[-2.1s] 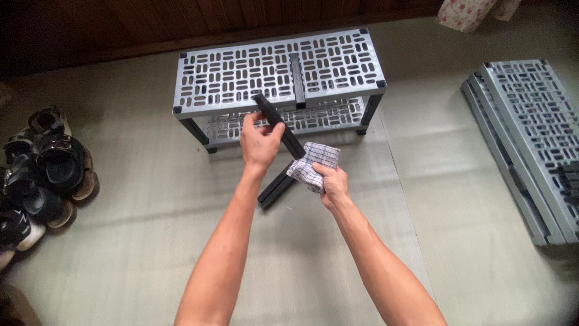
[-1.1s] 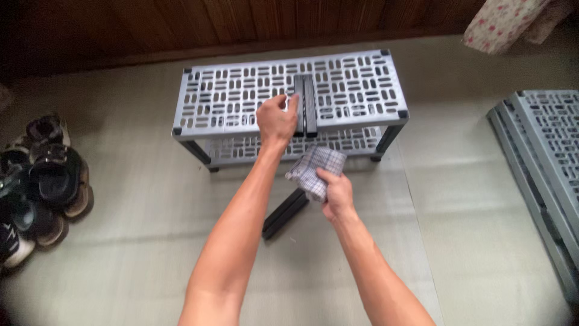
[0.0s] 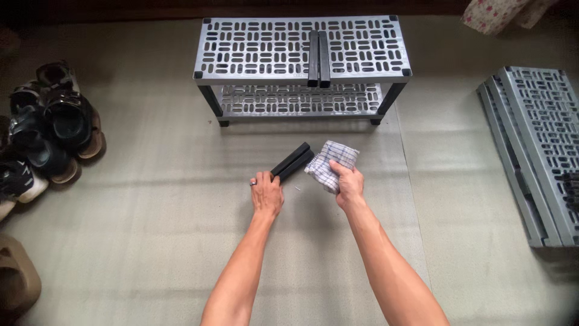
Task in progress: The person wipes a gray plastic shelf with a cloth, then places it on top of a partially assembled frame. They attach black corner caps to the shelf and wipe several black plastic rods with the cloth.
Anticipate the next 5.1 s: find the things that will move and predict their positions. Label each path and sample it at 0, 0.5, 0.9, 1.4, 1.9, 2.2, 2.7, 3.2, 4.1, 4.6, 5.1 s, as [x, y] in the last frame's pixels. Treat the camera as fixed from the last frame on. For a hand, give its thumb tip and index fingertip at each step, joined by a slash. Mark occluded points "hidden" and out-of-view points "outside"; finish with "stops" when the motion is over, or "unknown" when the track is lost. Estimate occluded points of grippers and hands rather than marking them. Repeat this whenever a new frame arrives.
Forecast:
checkered cloth: [331, 164] [345, 154] [372, 109] [371, 120] [366, 128] [381, 109] [382, 109] [384, 115] [373, 122] [380, 118] [383, 111]
black plastic rod: [293, 168] [302, 165] [350, 142] [362, 138] [353, 147] [370, 130] [366, 132] [364, 138] [360, 148] [359, 139] [373, 124]
left hand: [280, 188]/[277, 182] [295, 183]/[290, 178] [340, 160]/[335, 155] [357, 151]/[347, 141] [346, 148]/[343, 142] [355, 143]/[350, 136] [345, 141]/[344, 140] [345, 143]/[347, 143] [349, 148]/[353, 140] [346, 137]/[356, 135] [355, 137]/[360, 131]
right hand: [333, 163]/[335, 159] [345, 157]/[344, 149] [384, 124]/[376, 103] [378, 138]/[371, 114] [366, 143]/[361, 125] [387, 126]/[381, 100] [387, 126]/[382, 100] [384, 135]/[376, 115] [375, 139]/[368, 123] [385, 138]/[375, 117] [385, 121]/[385, 103]

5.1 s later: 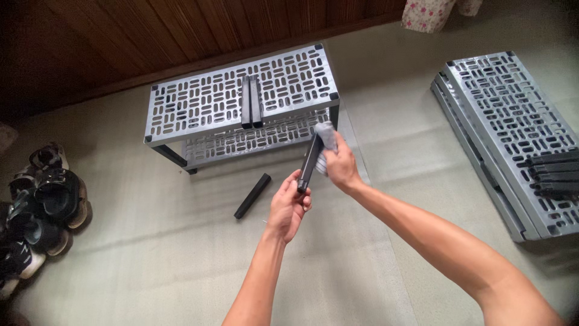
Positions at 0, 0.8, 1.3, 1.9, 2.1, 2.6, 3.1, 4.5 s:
checkered cloth: [326, 145] [293, 168] [303, 156] [312, 145] [302, 148] [308, 149] [300, 161] [289, 164]
black plastic rod: [309, 164] [281, 173] [285, 175] [291, 169] [291, 173] [294, 175] [292, 183] [292, 195]
left hand: [293, 180]/[302, 171] [270, 162]/[272, 172] [266, 178]/[267, 177] [283, 187]/[276, 176] [289, 185]/[281, 173] [286, 195]/[282, 176] [280, 200]/[285, 184] [285, 166]/[278, 167]
right hand: [329, 154]/[327, 136] [286, 188]/[289, 171] [313, 168]/[305, 144] [324, 161]/[316, 136] [313, 161]/[302, 142] [323, 163]/[309, 142] [313, 169]/[299, 153] [283, 182]/[285, 168]

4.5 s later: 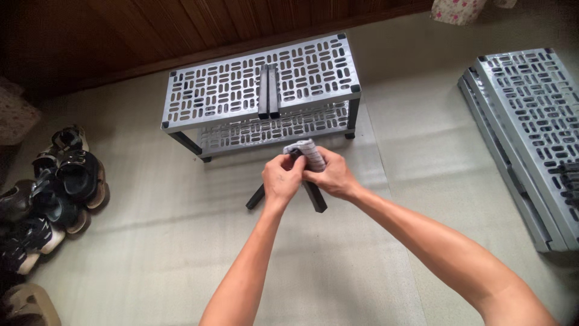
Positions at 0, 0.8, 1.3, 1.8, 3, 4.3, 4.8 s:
checkered cloth: [308, 154] [318, 152] [318, 161] [293, 155] [286, 158] [330, 163] [331, 149]
black plastic rod: [309, 186] [303, 172] [302, 175] [253, 158] [252, 88] [252, 93] [252, 93]
black plastic rod: [259, 194] [259, 194] [259, 194] [259, 194] [259, 194] [296, 181] [318, 170]
left hand: [303, 156]/[296, 156] [310, 175]/[302, 163] [309, 181]/[304, 173] [268, 166]/[264, 160] [255, 91]/[252, 94] [289, 199]/[286, 195] [317, 179]/[314, 175]
right hand: [301, 171]/[303, 158] [318, 158]/[319, 155] [316, 160]/[315, 164] [289, 161]/[291, 154] [285, 161]/[286, 153] [337, 169]/[332, 159] [343, 167]/[330, 143]

